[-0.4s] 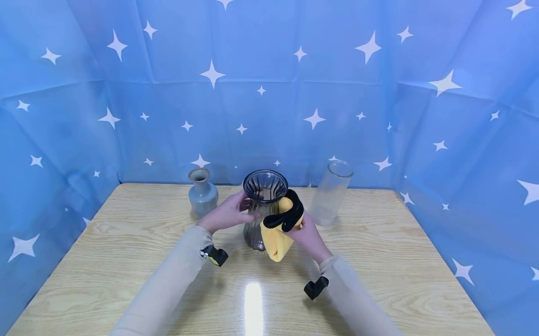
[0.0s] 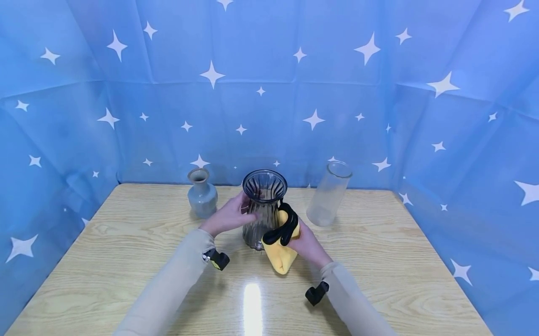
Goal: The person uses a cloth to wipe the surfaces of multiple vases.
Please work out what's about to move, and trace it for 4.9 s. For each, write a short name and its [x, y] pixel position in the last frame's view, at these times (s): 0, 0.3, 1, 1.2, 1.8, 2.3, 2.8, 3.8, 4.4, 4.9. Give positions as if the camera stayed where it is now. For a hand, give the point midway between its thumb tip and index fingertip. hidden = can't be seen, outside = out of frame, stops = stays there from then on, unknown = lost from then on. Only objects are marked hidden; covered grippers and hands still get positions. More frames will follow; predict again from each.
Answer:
yellow and black cloth: [282, 238] [282, 240] [281, 211] [286, 205] [284, 226] [284, 238] [283, 237] [284, 210] [283, 240] [282, 241]
right hand: [289, 225] [286, 230] [290, 207] [296, 204] [292, 222] [292, 234] [291, 231] [295, 212] [292, 235] [290, 236]

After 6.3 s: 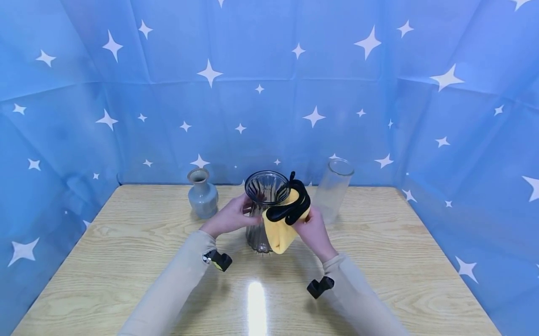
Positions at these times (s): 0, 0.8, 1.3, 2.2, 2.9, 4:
yellow and black cloth: [286, 214] [285, 242] [286, 213] [286, 212] [284, 240] [294, 206]
right hand: [296, 215] [294, 234] [297, 213] [294, 215] [293, 233] [301, 205]

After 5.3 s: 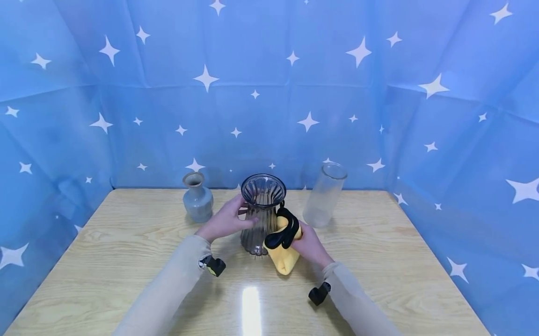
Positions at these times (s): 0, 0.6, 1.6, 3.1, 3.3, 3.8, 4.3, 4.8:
yellow and black cloth: [284, 241] [288, 210] [287, 229] [295, 203] [287, 211] [287, 236] [286, 242] [284, 214]
right hand: [290, 233] [299, 212] [295, 231] [302, 203] [298, 212] [296, 236] [292, 235] [295, 215]

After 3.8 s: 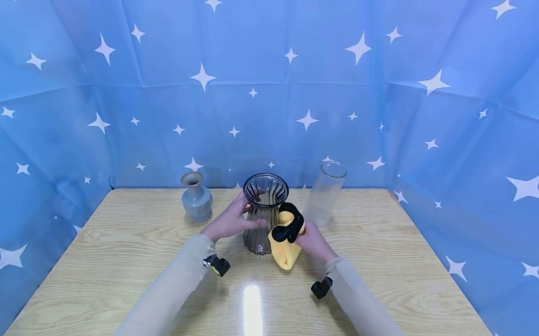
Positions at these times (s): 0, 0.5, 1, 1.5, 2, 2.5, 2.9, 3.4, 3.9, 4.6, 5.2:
yellow and black cloth: [286, 235] [286, 241] [283, 214] [293, 203] [283, 218] [285, 239] [284, 232] [291, 205] [285, 213] [286, 239] [282, 219]
right hand: [296, 236] [292, 235] [294, 214] [305, 208] [295, 219] [288, 234] [288, 224] [300, 204] [293, 211] [289, 234] [291, 214]

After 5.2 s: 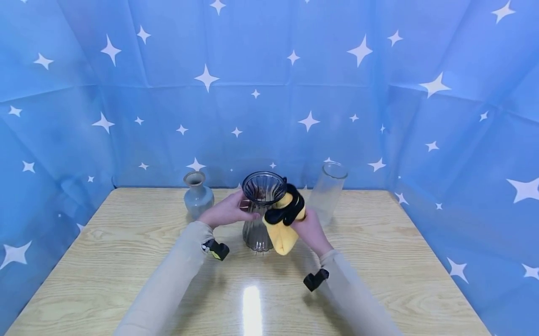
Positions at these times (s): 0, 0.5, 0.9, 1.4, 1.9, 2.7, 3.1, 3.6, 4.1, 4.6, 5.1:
yellow and black cloth: [284, 218] [292, 202] [285, 221] [286, 234] [284, 234] [300, 196] [284, 213] [285, 238] [285, 237] [293, 198] [295, 198]
right hand: [292, 214] [300, 203] [295, 222] [292, 232] [290, 228] [306, 196] [293, 214] [290, 232] [291, 229] [304, 197] [304, 200]

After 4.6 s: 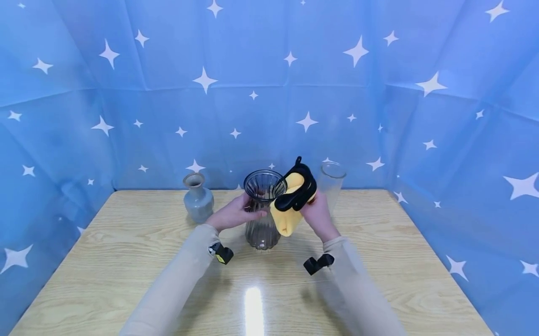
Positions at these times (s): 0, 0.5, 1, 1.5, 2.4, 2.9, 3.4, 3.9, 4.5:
dark ribbed glass vase: [264, 209] [264, 210] [264, 210] [264, 211] [243, 195] [235, 191] stops
yellow and black cloth: [291, 198] [293, 198] [286, 223] [288, 237] [299, 240] [299, 240] [301, 242] [302, 243] [313, 241]
left hand: [274, 202] [273, 206] [273, 206] [274, 205] [251, 188] [241, 183] [233, 168] [218, 173] [219, 204]
right hand: [303, 197] [303, 200] [295, 222] [293, 230] [305, 229] [304, 230] [306, 232] [308, 233] [320, 233]

